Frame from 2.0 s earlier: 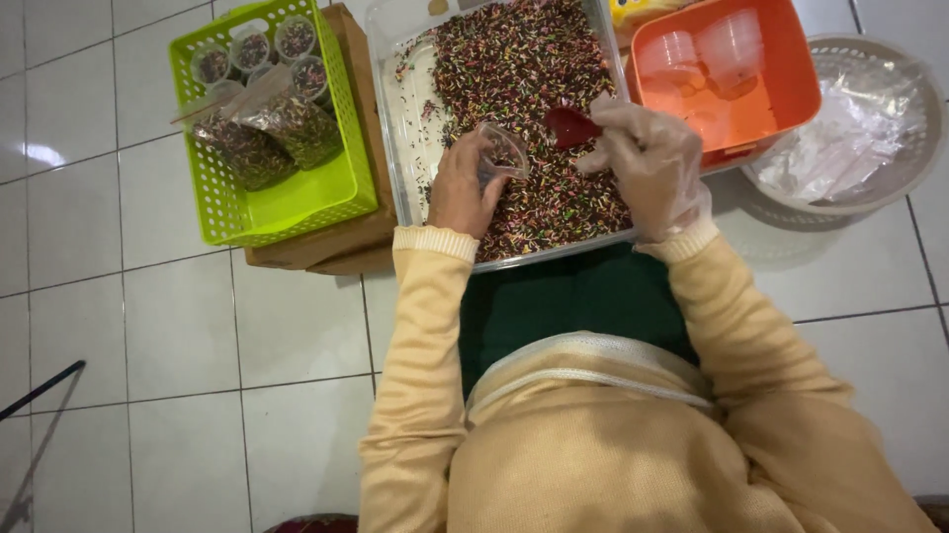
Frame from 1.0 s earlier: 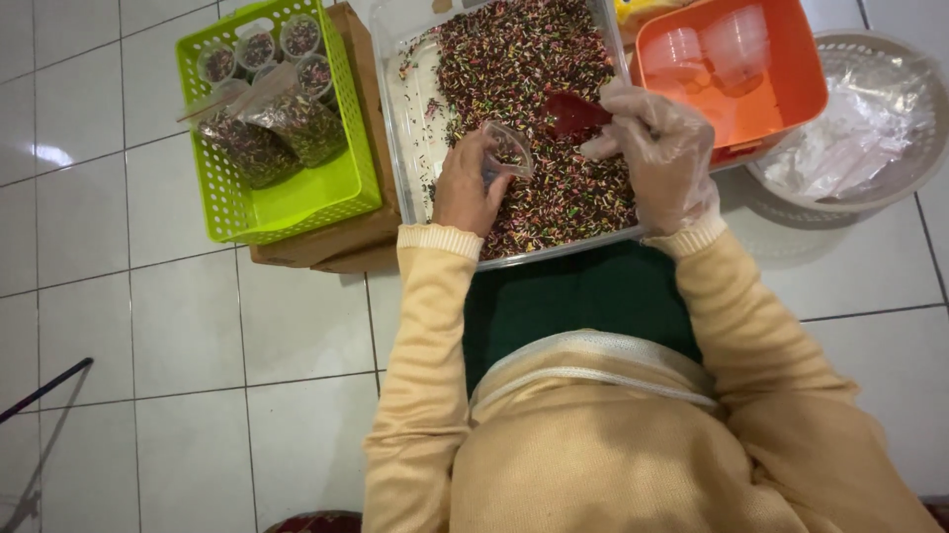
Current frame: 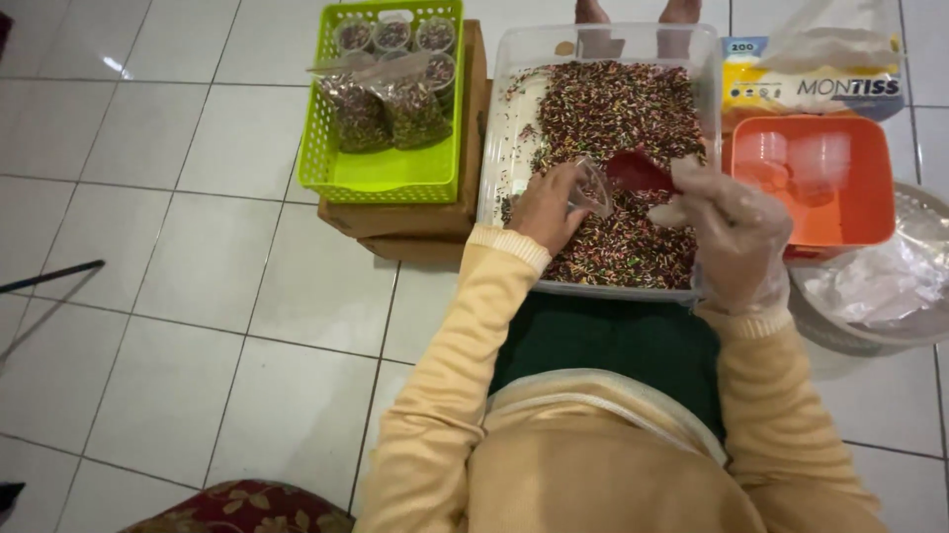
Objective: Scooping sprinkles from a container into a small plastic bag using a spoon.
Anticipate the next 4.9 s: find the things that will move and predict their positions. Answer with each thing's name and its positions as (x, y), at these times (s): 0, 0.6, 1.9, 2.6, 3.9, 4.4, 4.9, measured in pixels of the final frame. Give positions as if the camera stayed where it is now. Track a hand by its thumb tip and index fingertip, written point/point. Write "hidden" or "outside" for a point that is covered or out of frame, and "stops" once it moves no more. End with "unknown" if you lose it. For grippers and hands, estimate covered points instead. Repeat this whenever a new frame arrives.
dark red plastic spoon: (647, 175) (665, 189) (656, 167) (651, 165) (650, 120) (675, 150) (647, 156)
right hand: (675, 185)/(677, 173) (719, 182)/(702, 172) (695, 169)/(684, 169) (686, 182)/(679, 174) (673, 152)/(658, 145) (706, 163)/(698, 152) (699, 170)/(686, 169)

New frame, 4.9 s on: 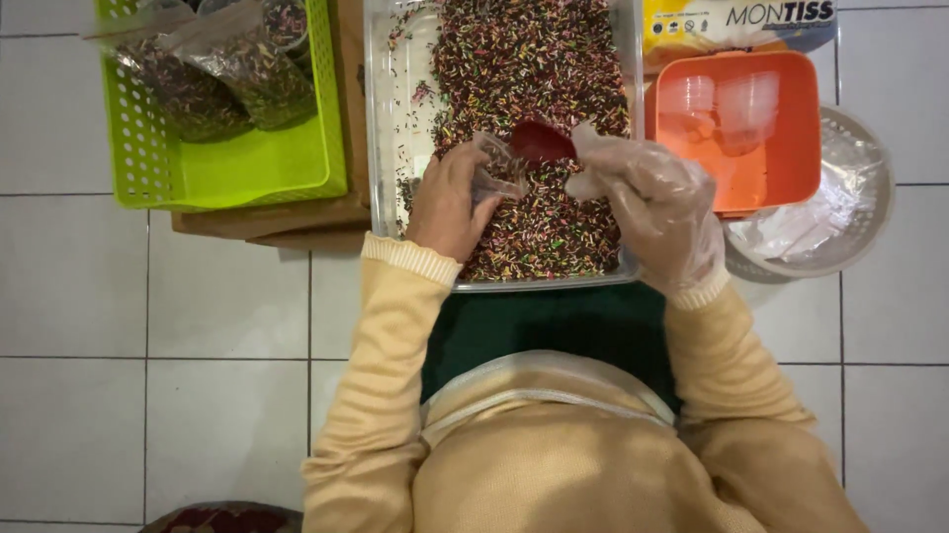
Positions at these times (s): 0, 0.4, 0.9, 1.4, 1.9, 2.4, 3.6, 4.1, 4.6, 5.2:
dark red plastic spoon: (550, 144) (584, 145) (570, 121) (561, 134) (574, 137) (571, 135) (575, 152) (538, 154) (580, 154) (545, 155)
left hand: (497, 199)/(484, 160) (501, 199)/(487, 158) (499, 198)/(485, 159) (498, 198)/(486, 160) (501, 200)/(488, 159) (504, 200)/(486, 151) (498, 190)/(496, 161) (498, 189)/(492, 182) (489, 190)/(483, 178) (511, 208)/(478, 129)
right hand: (612, 158)/(596, 158) (616, 149)/(612, 140) (618, 133)/(600, 134) (612, 144)/(595, 137) (609, 134)/(597, 128) (624, 125)/(602, 127) (619, 143)/(602, 137) (603, 143)/(597, 122) (614, 151)/(605, 141) (596, 160)/(583, 156)

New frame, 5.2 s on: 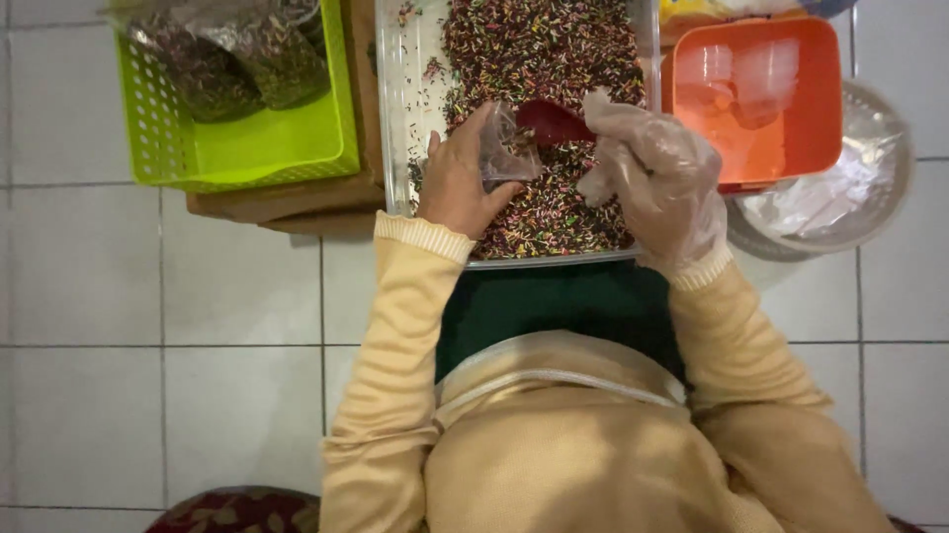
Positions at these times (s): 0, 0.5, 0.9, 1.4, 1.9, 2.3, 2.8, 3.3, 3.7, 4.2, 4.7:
dark red plastic spoon: (560, 126) (596, 102) (599, 94) (599, 109) (583, 131) (608, 111) (597, 116) (622, 173) (619, 83) (629, 118) (630, 108)
right hand: (612, 130)/(599, 126) (637, 95)/(618, 85) (639, 95)/(625, 88) (645, 100)/(626, 86) (622, 134)/(608, 127) (631, 123)/(629, 105) (641, 120)/(631, 115) (715, 189)/(650, 128) (685, 89)/(653, 78) (673, 112)/(662, 106) (673, 104)/(661, 100)

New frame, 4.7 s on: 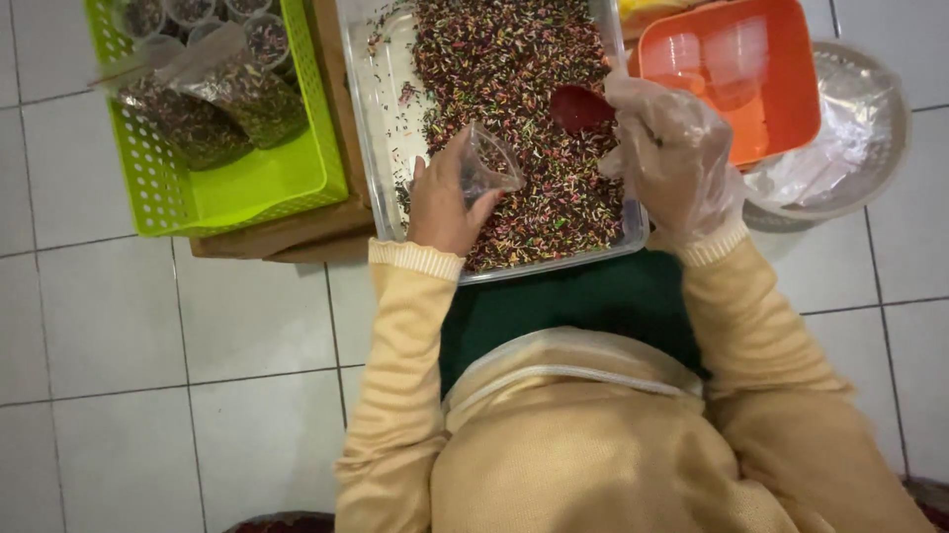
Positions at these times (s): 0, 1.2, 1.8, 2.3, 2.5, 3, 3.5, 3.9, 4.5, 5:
dark red plastic spoon: (589, 110) (566, 121) (573, 105) (610, 127) (588, 134) (573, 133) (553, 126) (572, 120) (556, 115) (561, 115)
right hand: (630, 100)/(617, 99) (609, 99)/(585, 102) (610, 79)/(587, 81) (649, 107)/(633, 114) (610, 118)/(599, 115) (595, 117)/(590, 115) (598, 120)/(580, 123) (613, 96)/(592, 97) (586, 111)/(574, 108) (592, 103)/(578, 105)

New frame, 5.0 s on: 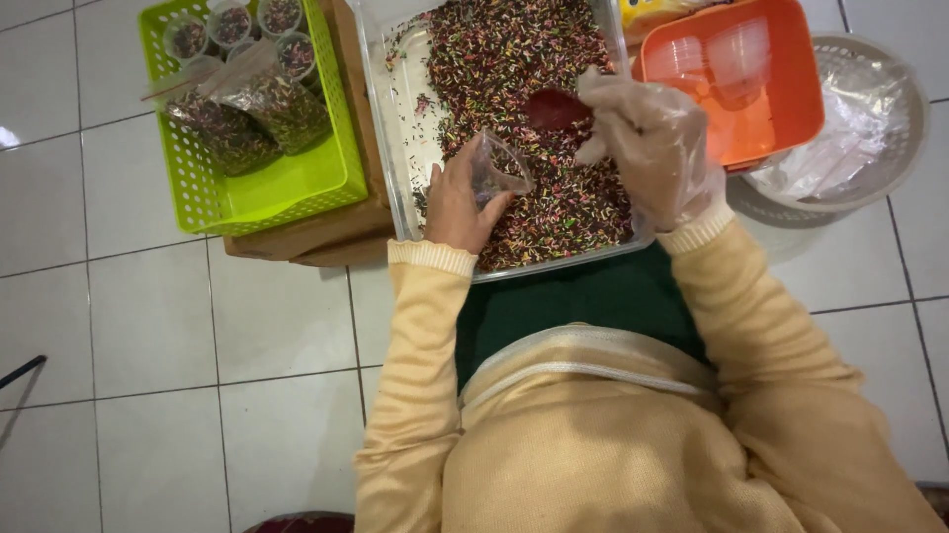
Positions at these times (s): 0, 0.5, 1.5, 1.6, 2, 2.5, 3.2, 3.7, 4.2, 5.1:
dark red plastic spoon: (564, 110) (571, 119) (553, 115) (560, 121) (571, 122) (570, 126) (578, 124) (548, 130) (560, 127) (539, 118)
small clear plastic bag: (500, 167) (499, 168) (497, 169) (501, 170) (501, 170) (502, 171) (500, 167) (497, 160) (481, 146) (485, 149)
left hand: (512, 199)/(480, 138) (511, 199)/(478, 137) (509, 200)/(478, 137) (511, 202)/(480, 141) (510, 201)/(480, 141) (511, 201)/(480, 139) (504, 198)/(478, 139) (495, 183)/(492, 170) (479, 169)/(476, 165) (486, 169)/(484, 172)
right hand: (593, 98)/(580, 100) (607, 96)/(592, 92) (589, 104)/(574, 109) (592, 110)/(581, 111) (603, 109)/(588, 109) (611, 109)/(590, 99) (603, 114)/(596, 113) (582, 120)/(570, 113) (590, 115)/(574, 115) (572, 114)/(553, 110)

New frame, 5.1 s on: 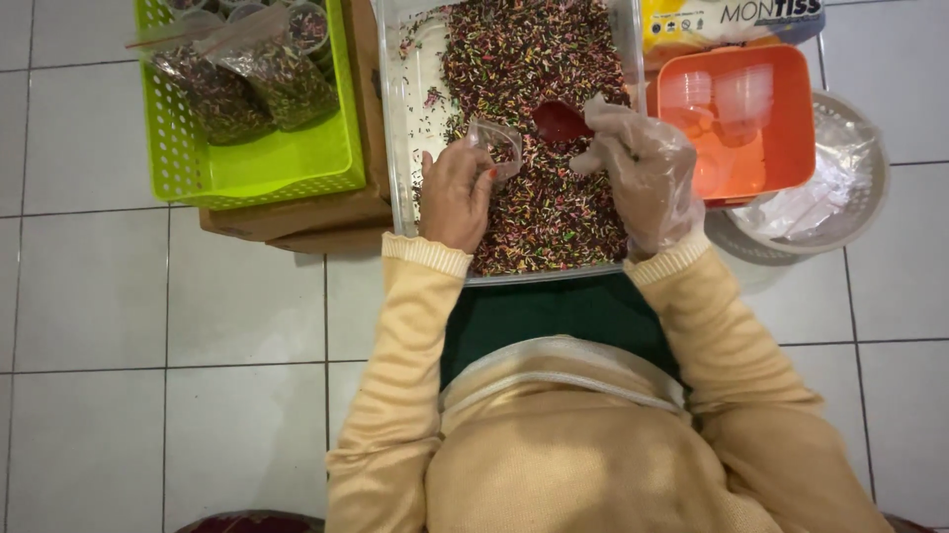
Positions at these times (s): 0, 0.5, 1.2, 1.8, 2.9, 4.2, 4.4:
dark red plastic spoon: (566, 124) (551, 126) (574, 128) (573, 125) (577, 144) (585, 138) (589, 136)
right hand: (600, 125)/(582, 118) (600, 132)/(582, 125) (621, 119)/(607, 107) (608, 131)/(592, 128) (606, 146)/(596, 139) (619, 131)/(605, 122) (630, 128)/(621, 120)

